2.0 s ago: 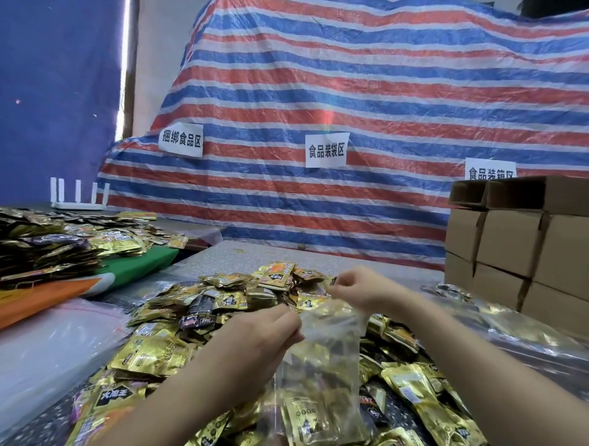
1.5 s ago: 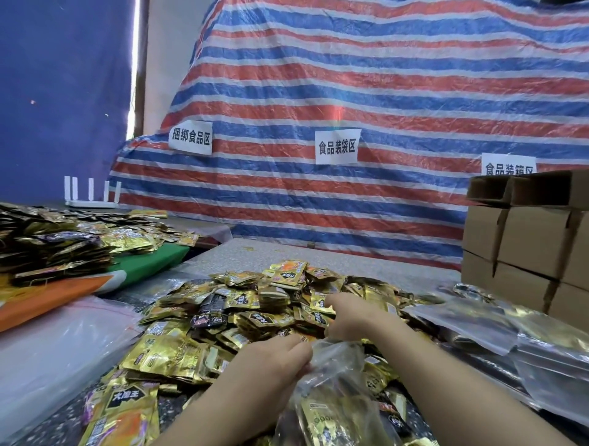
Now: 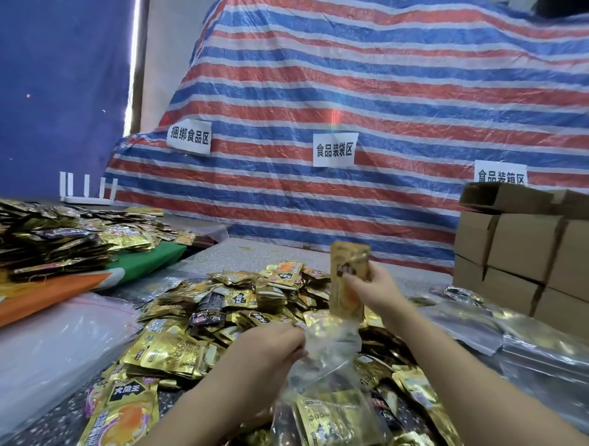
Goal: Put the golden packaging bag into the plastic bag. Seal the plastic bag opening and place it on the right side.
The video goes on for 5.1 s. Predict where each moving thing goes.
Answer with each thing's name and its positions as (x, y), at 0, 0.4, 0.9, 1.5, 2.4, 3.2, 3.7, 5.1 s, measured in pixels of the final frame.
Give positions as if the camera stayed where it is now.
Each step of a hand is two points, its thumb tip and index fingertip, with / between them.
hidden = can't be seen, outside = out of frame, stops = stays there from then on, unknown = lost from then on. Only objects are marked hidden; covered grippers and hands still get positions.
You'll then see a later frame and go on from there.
clear zip bag with golden packets: (327, 386) (336, 371) (344, 368) (339, 378) (349, 382) (348, 364) (341, 354) (378, 373)
golden snack packet bundle: (349, 280) (392, 208) (388, 219) (364, 280) (375, 310) (340, 388) (342, 381) (371, 404)
left hand: (306, 346)/(296, 355) (321, 302)/(312, 307) (326, 289)/(315, 295) (317, 287)/(313, 295) (314, 303)/(308, 292) (319, 254)/(325, 261) (313, 241)/(320, 244) (335, 267)/(349, 280)
right hand: (343, 276)/(341, 270) (411, 200)/(382, 193) (399, 218)/(373, 203) (371, 289)/(356, 275) (373, 309)/(374, 303) (352, 270)/(384, 297) (372, 285)/(393, 291) (360, 273)/(366, 280)

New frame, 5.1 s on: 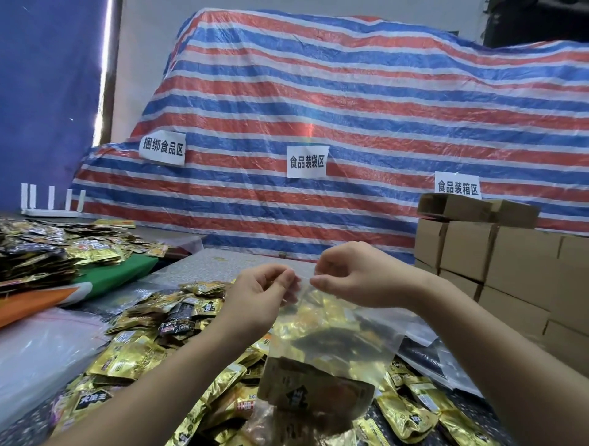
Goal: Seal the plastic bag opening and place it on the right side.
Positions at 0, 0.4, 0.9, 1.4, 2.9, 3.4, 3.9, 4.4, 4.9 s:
clear zip bag with golden packets: (322, 363) (320, 364) (323, 367) (318, 369) (264, 330) (268, 330) (280, 335) (258, 387) (252, 406)
golden snack packet bundle: (316, 390) (315, 392) (315, 394) (313, 392) (253, 354) (256, 353) (270, 356) (258, 396) (257, 408)
left hand: (288, 273)/(301, 284) (293, 274)/(299, 289) (295, 274)/(300, 285) (295, 276)/(304, 286) (247, 228)/(254, 234) (244, 232)/(250, 238) (250, 242)/(258, 250) (236, 315)/(247, 325) (230, 357)/(240, 368)
right hand: (307, 278)/(314, 283) (298, 274)/(301, 280) (299, 277)/(301, 284) (298, 277)/(301, 284) (324, 275)/(327, 282) (324, 278)/(333, 287) (336, 273)/(334, 281) (267, 350)/(281, 332) (278, 414)/(269, 362)

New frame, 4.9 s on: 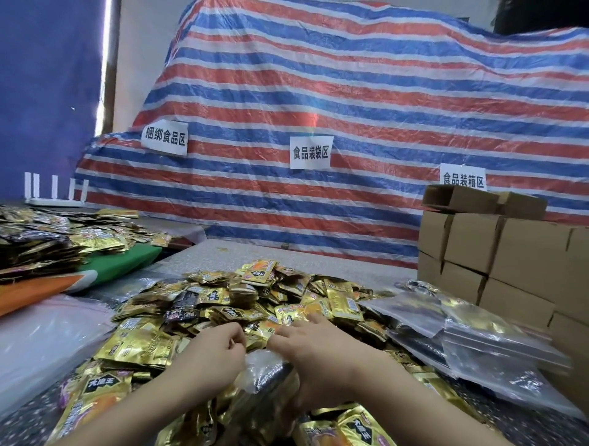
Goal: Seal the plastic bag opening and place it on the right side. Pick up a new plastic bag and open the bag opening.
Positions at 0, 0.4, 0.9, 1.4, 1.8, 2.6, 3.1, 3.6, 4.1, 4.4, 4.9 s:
clear zip bag with golden packets: (260, 391) (265, 383) (301, 313) (352, 303) (433, 251) (465, 307) stops
golden snack packet bundle: (262, 394) (265, 387) (296, 320) (353, 304) (433, 255) hidden hidden hidden hidden hidden hidden
clear zip bag with red seal line: hidden hidden hidden hidden hidden hidden (19, 342) (19, 342) (16, 340) (27, 336) (184, 291)
left hand: (234, 344)/(245, 355) (239, 320)/(251, 339) (289, 344)/(293, 308) (327, 314)/(311, 280) (328, 303)/(316, 283) (325, 311)/(322, 295) (179, 285)/(181, 291) (98, 326)/(75, 336) (80, 327)/(78, 343) (80, 298)/(82, 319) (178, 249)/(189, 246)
right hand: (283, 400)/(274, 349) (270, 384)/(277, 360) (310, 329)/(312, 298) (361, 313)/(354, 302) (444, 263)/(447, 268) (422, 273)/(434, 280) (303, 271)/(308, 273) (281, 288)/(284, 292) (287, 296)/(292, 306) (288, 298)/(294, 310) (283, 293)/(283, 311)

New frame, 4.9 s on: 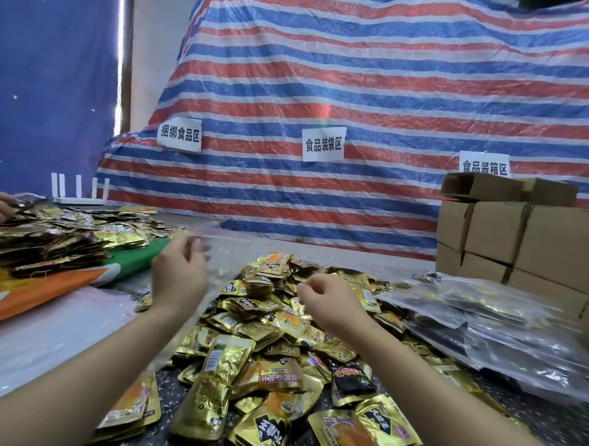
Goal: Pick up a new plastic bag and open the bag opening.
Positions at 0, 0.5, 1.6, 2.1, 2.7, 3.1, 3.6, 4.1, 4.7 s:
clear zip bag with red seal line: (202, 280) (301, 312) (350, 271) (334, 280) (339, 261) (340, 260) (335, 270) (329, 266) (324, 272)
left hand: (196, 241)/(206, 238) (309, 255)/(318, 248) (336, 229)/(332, 246) (330, 240)/(327, 252) (332, 253)/(329, 261) (330, 248)/(329, 260) (332, 249)/(329, 261) (289, 227)/(285, 242) (314, 238)/(307, 249)
right hand: (299, 284)/(299, 301) (339, 239)/(316, 272) (336, 241)/(327, 248) (329, 246)/(322, 251) (326, 248)/(321, 254) (332, 248)/(323, 253) (330, 249)/(327, 257) (358, 256)/(361, 267) (342, 240)/(358, 208)

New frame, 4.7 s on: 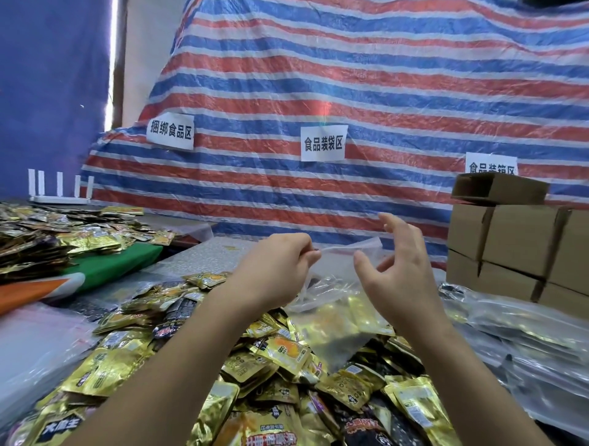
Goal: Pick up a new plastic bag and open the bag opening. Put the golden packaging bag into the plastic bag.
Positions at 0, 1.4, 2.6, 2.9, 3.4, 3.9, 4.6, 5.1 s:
clear zip bag with red seal line: (336, 299) (333, 321) (331, 323) (337, 327) (338, 333) (325, 333) (357, 324) (321, 311)
golden snack packet with barcode: hidden hidden (336, 337) (416, 236) (404, 219) (376, 267) (361, 322) (301, 377)
left hand: (318, 248)/(308, 261) (328, 229)/(298, 250) (329, 229)/(287, 259) (338, 238)/(293, 264) (357, 253)/(305, 273) (346, 247)/(306, 265) (360, 259)/(325, 272) (328, 208)/(299, 238)
right hand: (355, 250)/(376, 209) (390, 253)/(377, 278) (332, 343)/(326, 342) (418, 238)/(408, 236) (422, 214)/(400, 203) (382, 257)/(365, 237) (351, 300)/(346, 303) (381, 220)/(362, 242)

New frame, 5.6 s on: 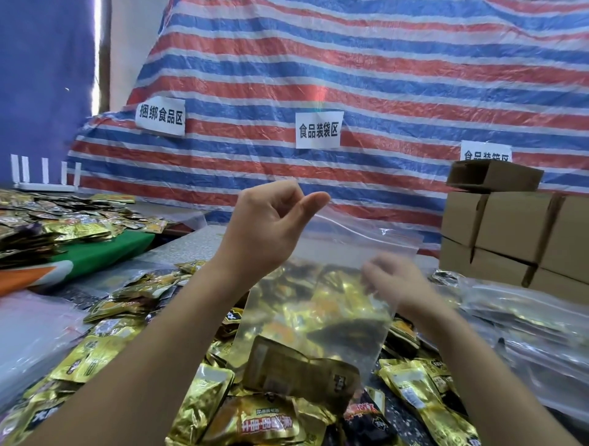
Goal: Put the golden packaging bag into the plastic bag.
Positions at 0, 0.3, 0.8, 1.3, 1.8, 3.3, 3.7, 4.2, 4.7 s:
clear zip bag with red seal line: (318, 303) (319, 304) (320, 307) (317, 306) (315, 309) (312, 321) (312, 319) (312, 321) (310, 326)
golden snack packet with red lettering: hidden hidden hidden (313, 306) (400, 235) (385, 205) (366, 223) (362, 249) (361, 277)
left hand: (323, 195)/(296, 224) (323, 191)/(296, 222) (330, 194)/(298, 224) (329, 195)/(301, 225) (330, 189)/(299, 229) (329, 194)/(308, 237) (321, 186)/(303, 230) (312, 180)/(299, 230) (319, 188)/(315, 208)
right hand: (363, 265)/(359, 280) (337, 280)/(335, 279) (323, 310)/(314, 308) (317, 312)/(318, 306) (405, 228)/(383, 232) (384, 218)/(374, 192) (366, 240)/(355, 213) (363, 261)/(347, 248) (352, 279)/(348, 286)

